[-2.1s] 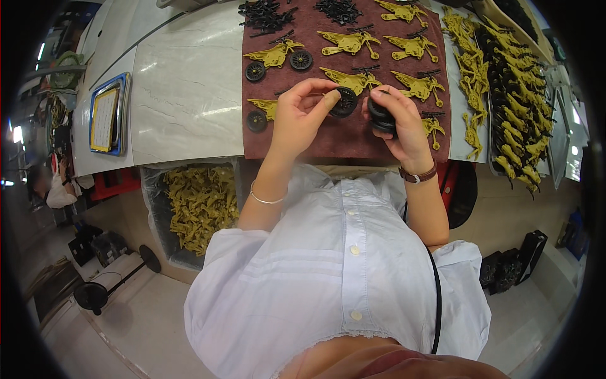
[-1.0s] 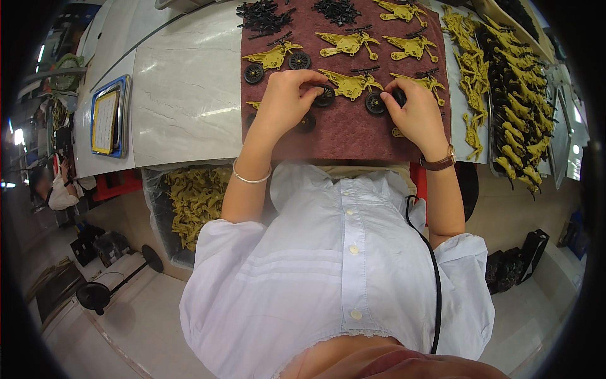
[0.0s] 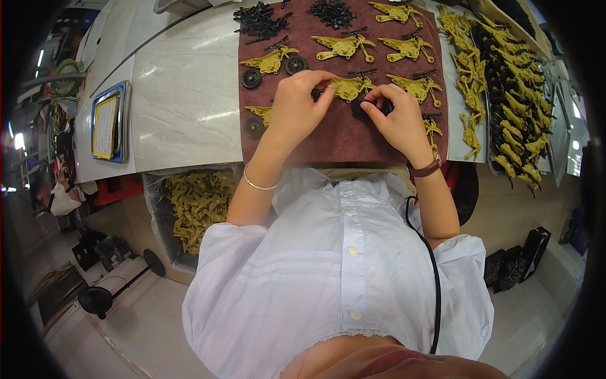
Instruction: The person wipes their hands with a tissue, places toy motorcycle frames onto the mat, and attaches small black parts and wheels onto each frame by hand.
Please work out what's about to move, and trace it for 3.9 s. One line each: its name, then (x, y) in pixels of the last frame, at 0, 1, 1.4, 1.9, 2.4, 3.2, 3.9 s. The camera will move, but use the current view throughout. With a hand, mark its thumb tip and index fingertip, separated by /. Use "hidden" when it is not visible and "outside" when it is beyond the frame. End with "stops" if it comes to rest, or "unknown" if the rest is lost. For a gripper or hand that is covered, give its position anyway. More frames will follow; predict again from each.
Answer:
stack of black toy wheels: (384, 106) (405, 82) (410, 70) (388, 49) (379, 48) (417, 131) (407, 133)
black toy wheel: hidden hidden (397, 52) (374, 51) (370, 56) stops
left hand: (331, 89)/(330, 75) (320, 51)/(317, 43) (315, 50)/(311, 42) (317, 55)/(316, 47) (317, 48)/(315, 41) (314, 47)/(314, 43) (385, 138)/(387, 127)
right hand: (365, 107)/(371, 100) (407, 68)/(395, 57) (404, 58)/(395, 50) (372, 52)/(372, 42) (370, 53)/(376, 42) (399, 135)/(399, 126) (391, 137)/(402, 130)

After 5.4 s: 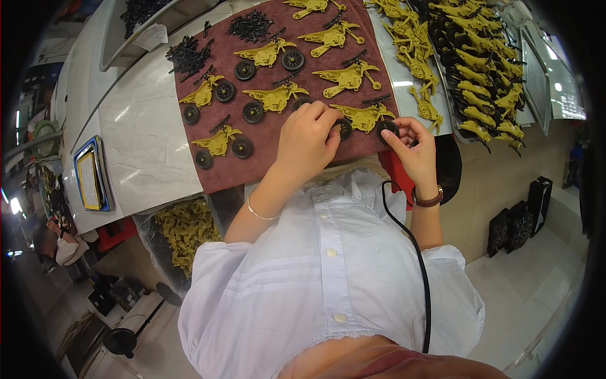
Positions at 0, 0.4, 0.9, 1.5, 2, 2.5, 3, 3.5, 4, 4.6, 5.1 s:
black toy wheel: hidden (426, 139) (335, 90) (328, 93) stops
handful of black toy wheels: hidden hidden hidden hidden hidden hidden hidden hidden (316, 13) (316, 93) (314, 127)
black toy wheel: hidden hidden hidden hidden hidden hidden hidden hidden hidden (378, 53) (384, 85)
left hand: (333, 131)/(337, 120) (358, 135)/(360, 111) (356, 138)/(357, 116) (343, 133)/(331, 103) (343, 134)/(332, 103) (345, 133)/(336, 104) (344, 130)/(335, 104) (344, 132)/(337, 106) (311, 92)/(286, 57) (302, 75)/(315, 65) (321, 120)/(327, 105)
right hand: (383, 136)/(389, 127) (398, 126)/(411, 122) (338, 89)/(335, 72) outside outside outside outside outside outside (372, 63)/(370, 39) (379, 87)/(380, 75)

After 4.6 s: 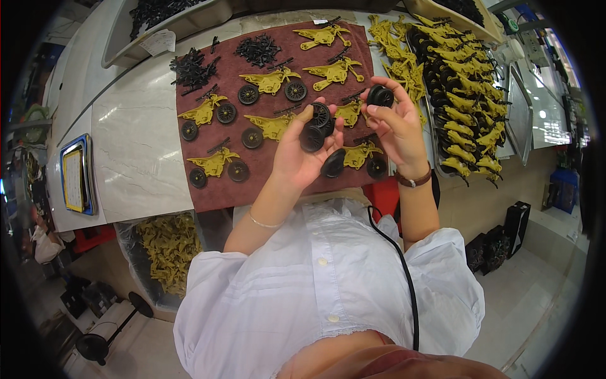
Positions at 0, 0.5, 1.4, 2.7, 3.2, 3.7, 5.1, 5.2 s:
handful of black toy wheels: (315, 128) (312, 162) (339, 181) (258, 111) (282, 84) (278, 92) (283, 115) (284, 115)
black toy wheel: (380, 99) (378, 125) (370, 124) stops
black toy wheel: hidden hidden (336, 86) (317, 87) stops
left hand: (305, 110)/(317, 100) (320, 155)/(327, 142) (337, 196)/(344, 186) (240, 94)/(264, 85) (267, 64)/(290, 58) (262, 71)/(286, 70) (272, 94)/(286, 80) (275, 94)/(288, 80)
right hand: (372, 106)/(372, 82) (372, 125)/(374, 113) (335, 82)/(335, 75) (305, 42)/(308, 28) (303, 36)/(308, 29) (300, 37)/(304, 33) (343, 39)/(341, 32) (344, 39)/(341, 32)

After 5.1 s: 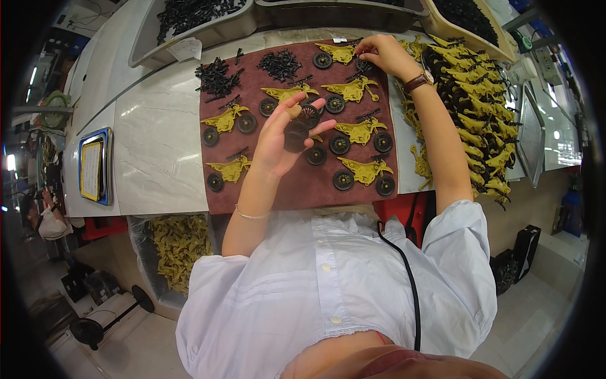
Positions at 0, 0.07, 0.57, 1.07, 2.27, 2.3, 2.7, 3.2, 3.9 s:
handful of black toy wheels: (300, 128) (302, 128) (307, 129) (285, 90) hidden hidden hidden hidden hidden
red plastic stool: (400, 209) (400, 209) (400, 209) (400, 209) (398, 201) (398, 200) (407, 200) (431, 196) (433, 205)
left hand: (292, 108)/(305, 95) (294, 108)/(307, 95) (303, 108)/(315, 93) (272, 59)/(295, 54) (374, 240)/(391, 221) (366, 247)/(385, 230) (361, 281)/(379, 258) (366, 296)/(376, 271) (385, 301)/(392, 280)
right hand: (362, 57)/(359, 51) (363, 58)/(359, 51) (351, 68)/(352, 66) (381, 88)/(376, 82) (400, 222)/(419, 214) (390, 217)/(412, 205) (386, 212)/(409, 197) (416, 204)/(436, 189) (419, 202)/(439, 192)

